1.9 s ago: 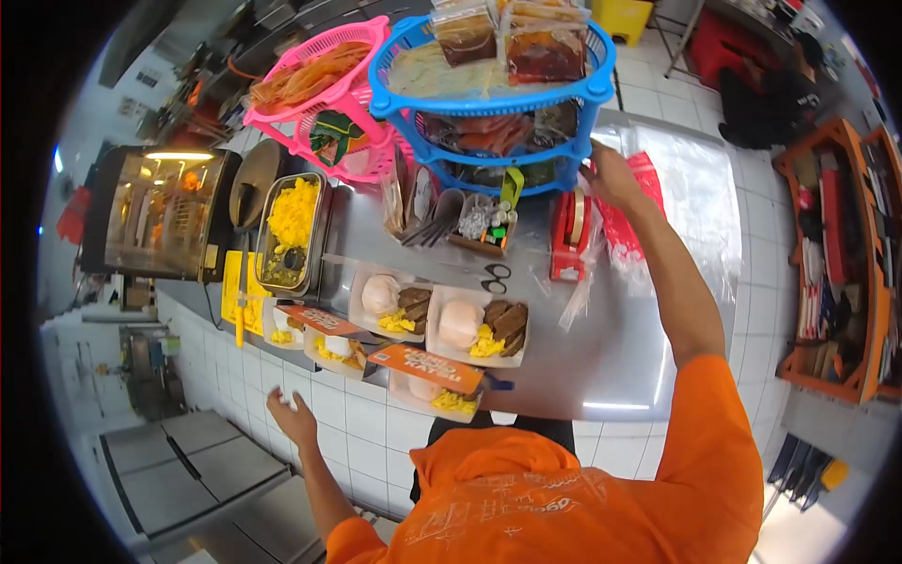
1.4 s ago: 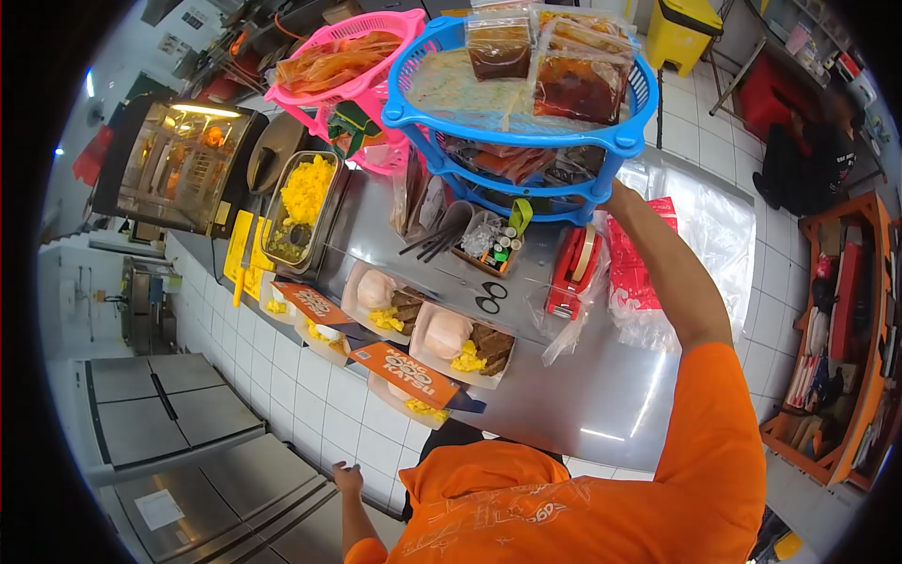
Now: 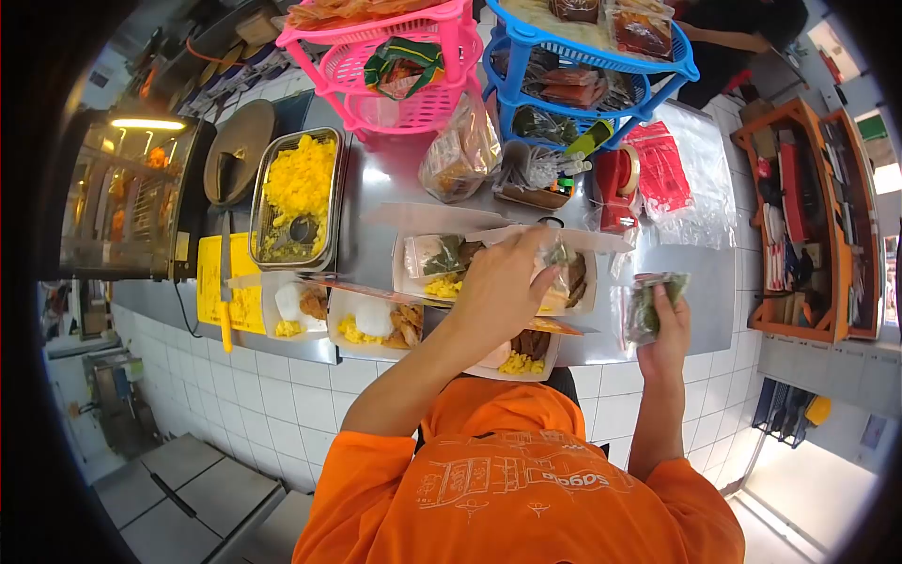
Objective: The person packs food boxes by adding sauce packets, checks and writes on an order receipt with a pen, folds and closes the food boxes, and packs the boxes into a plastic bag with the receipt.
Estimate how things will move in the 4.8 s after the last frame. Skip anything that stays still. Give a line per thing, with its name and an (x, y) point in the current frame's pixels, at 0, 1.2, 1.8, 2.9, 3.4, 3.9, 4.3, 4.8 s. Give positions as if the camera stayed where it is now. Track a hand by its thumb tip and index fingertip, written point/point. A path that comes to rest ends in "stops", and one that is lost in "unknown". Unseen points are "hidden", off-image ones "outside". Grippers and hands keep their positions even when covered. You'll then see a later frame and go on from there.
bunch of green sauce packets: (654, 305) (378, 344) (366, 329) (366, 329) (366, 329) (370, 324) (363, 333) (363, 333)
left hand: (549, 257)/(541, 237) (305, 353)/(304, 349) (263, 339)/(247, 323) (510, 285)/(503, 272) (253, 355)/(237, 337) (358, 320)/(348, 311) (317, 372)/(304, 365) (416, 498)/(419, 497)
right hand: (661, 283)/(644, 278) (339, 387)/(317, 322) (599, 70)/(600, 56) (559, 268)/(538, 231) (365, 349)/(345, 337) (419, 440)/(406, 418) (418, 431)/(402, 411) (280, 487)/(269, 471)

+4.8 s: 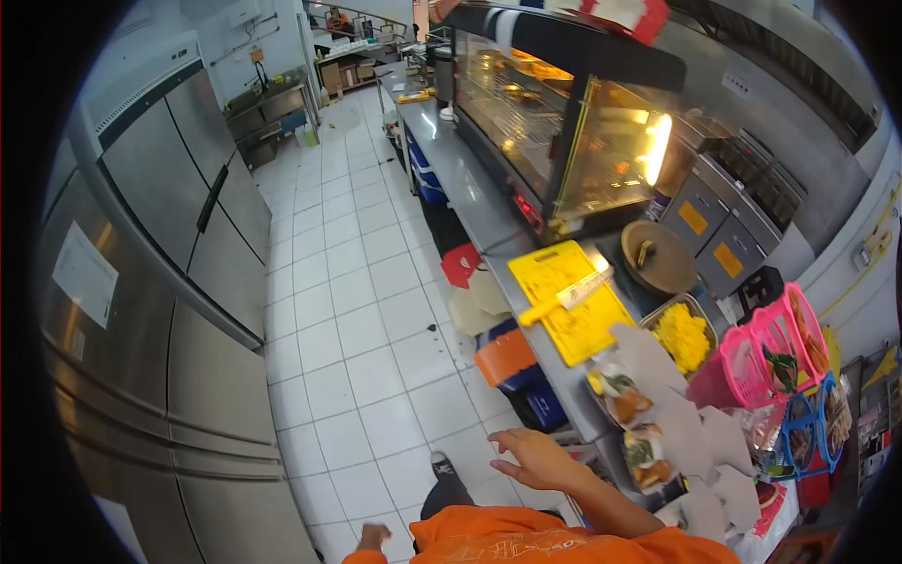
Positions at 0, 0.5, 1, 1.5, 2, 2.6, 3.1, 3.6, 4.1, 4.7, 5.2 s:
white paper receipt: hidden (489, 24) (489, 24) (489, 24) (411, 43) (442, 71) (419, 271) (607, 371) (746, 376) (745, 399) (769, 446)
white paper receipt: hidden (507, 30) (507, 30) (507, 30) (507, 30) (477, 58) (405, 299) (578, 399) (702, 419) (718, 433) (746, 448)
left hand: (392, 536)/(387, 536) (384, 412)/(381, 416) (340, 227)/(361, 234) (399, 141)/(403, 137) (418, 70)/(424, 72) (447, 84)/(457, 70) (446, 291)/(457, 312) (623, 387)/(634, 392) (732, 395)/(742, 378) (709, 417)/(717, 410) (768, 445)/(787, 439)
right hand: (494, 464)/(493, 441) (372, 364)/(372, 345) (362, 200)/(364, 188) (449, 139)/(453, 131) (413, 78)/(416, 77) (463, 67)/(483, 60) (377, 303)/(409, 323) (513, 411)/(537, 419) (661, 437)/(672, 437) (693, 466)/(708, 460) (734, 472)/(742, 467)

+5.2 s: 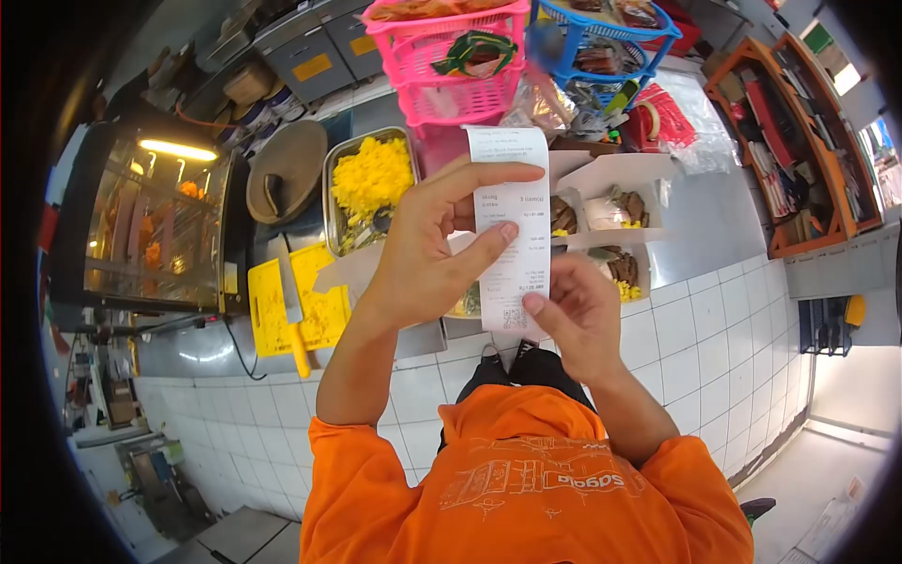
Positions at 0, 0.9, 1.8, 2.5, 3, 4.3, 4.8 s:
white paper receipt: (512, 233) (643, 167) (592, 136) (574, 138) (575, 141) (389, 184) (419, 157)
brown sauce packets: hidden outside outside outside outside outside (611, 48)
left hand: (509, 229)/(532, 173) (688, 140)/(694, 104) (611, 91)/(615, 64) (567, 89)/(591, 64) (572, 94)/(592, 71) (396, 181)/(395, 155) (440, 133)/(431, 111)
right hand: (523, 299)/(528, 271) (692, 205)/(685, 190) (642, 176)/(633, 161) (618, 178)/(608, 165) (621, 188)/(610, 170) outside (622, 38)/(616, 38)

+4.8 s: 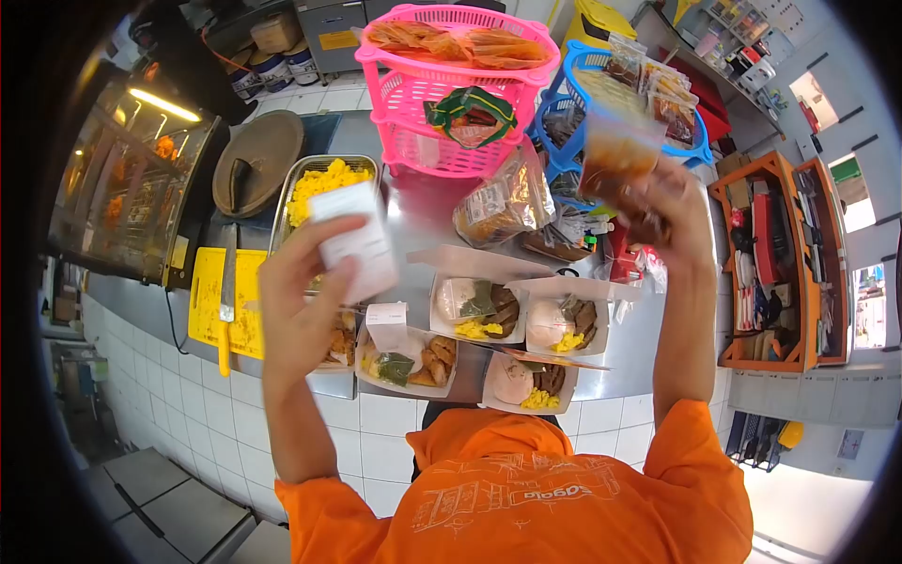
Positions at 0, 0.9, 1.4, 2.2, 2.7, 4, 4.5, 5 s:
white paper receipt: (354, 240) (455, 279) (446, 376) (671, 378) (637, 333) (631, 340) (632, 341) (630, 328)
brown sauce packets: (620, 172) (593, 393) (535, 387) stops
left hand: (356, 262)/(359, 222) (481, 297)/(476, 282) (477, 408)/(471, 389) (650, 415)/(662, 392) (636, 380)/(643, 353) (630, 375)/(635, 346) stops
right hand: (635, 177)/(629, 171) (618, 378)/(616, 371) (713, 124)/(702, 125) (673, 371)/(674, 355) (654, 331)/(665, 306) (588, 286)/(576, 283) (592, 285)/(570, 274) (608, 275)/(596, 258)

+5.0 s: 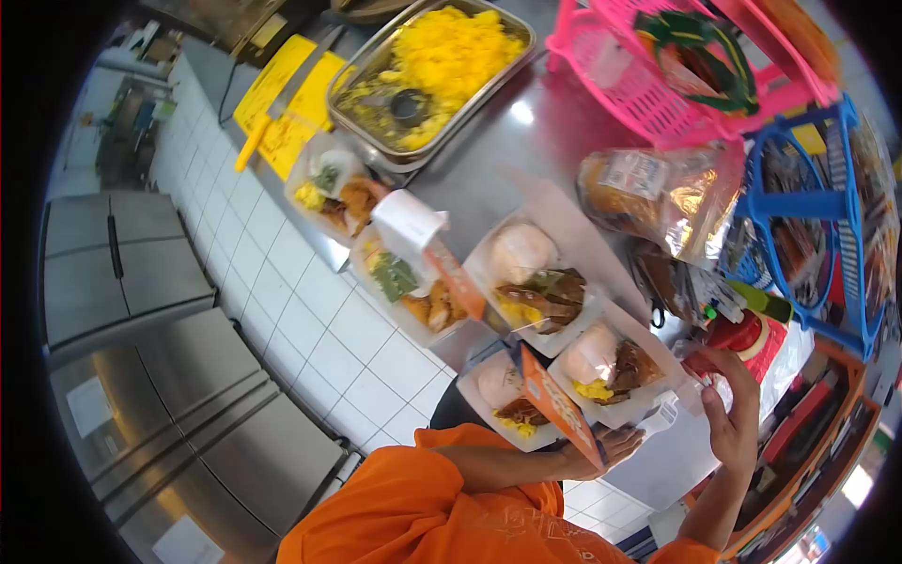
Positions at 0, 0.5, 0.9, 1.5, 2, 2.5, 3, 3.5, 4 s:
white paper receipt: (655, 419) (657, 425) (655, 423) (634, 440) stops
left hand: (615, 459)/(639, 439) (615, 461)/(641, 443) (618, 468)/(635, 445) (521, 475)/(520, 471) (362, 468)/(362, 465) (332, 426)/(337, 423) (424, 468)/(427, 459) (473, 482)/(474, 482) (401, 474)/(397, 466)
right hand: (703, 388)/(707, 352) (709, 431)/(715, 402) (719, 498)/(728, 475) (527, 527)/(525, 521) (379, 503)/(380, 493) (304, 532)/(299, 520) outside outside (524, 561)/(537, 548)

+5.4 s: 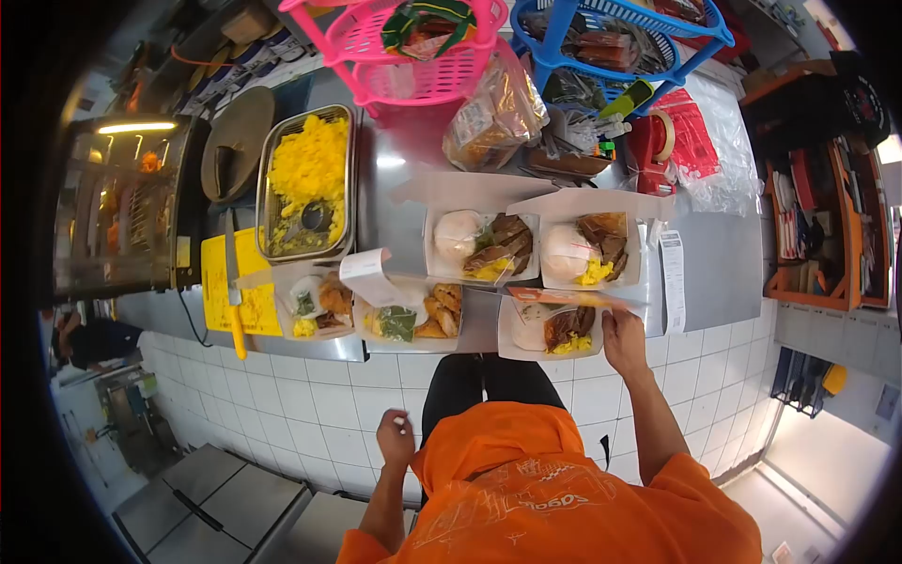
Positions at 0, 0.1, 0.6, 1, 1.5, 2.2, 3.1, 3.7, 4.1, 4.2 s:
orange Mang Katsu food box: (554, 323) (568, 323) (574, 332) (582, 330) (585, 334) (578, 331) (675, 340) (749, 265) stops
orange Mang Katsu food box: (589, 247) (589, 247) (589, 247) (589, 247) (589, 247) (589, 247) (589, 247) (600, 250) (617, 269) (614, 277)
left hand: (408, 421)/(405, 416) (446, 403)/(443, 393) (553, 352)/(535, 314) (548, 325)/(531, 314) (545, 343)/(523, 318) (545, 359)/(573, 339) (659, 378)/(666, 315) (635, 239)/(627, 213) (647, 294)/(638, 269) (652, 309)/(645, 282)
right hand: (604, 313)/(605, 308) (614, 312)/(612, 308) (601, 333)/(630, 305) (623, 323)/(629, 307) (623, 323)/(625, 299) (600, 360)/(587, 338) (704, 318)/(700, 274) (725, 273)/(728, 260) (671, 284)/(673, 265) (698, 285)/(707, 265)

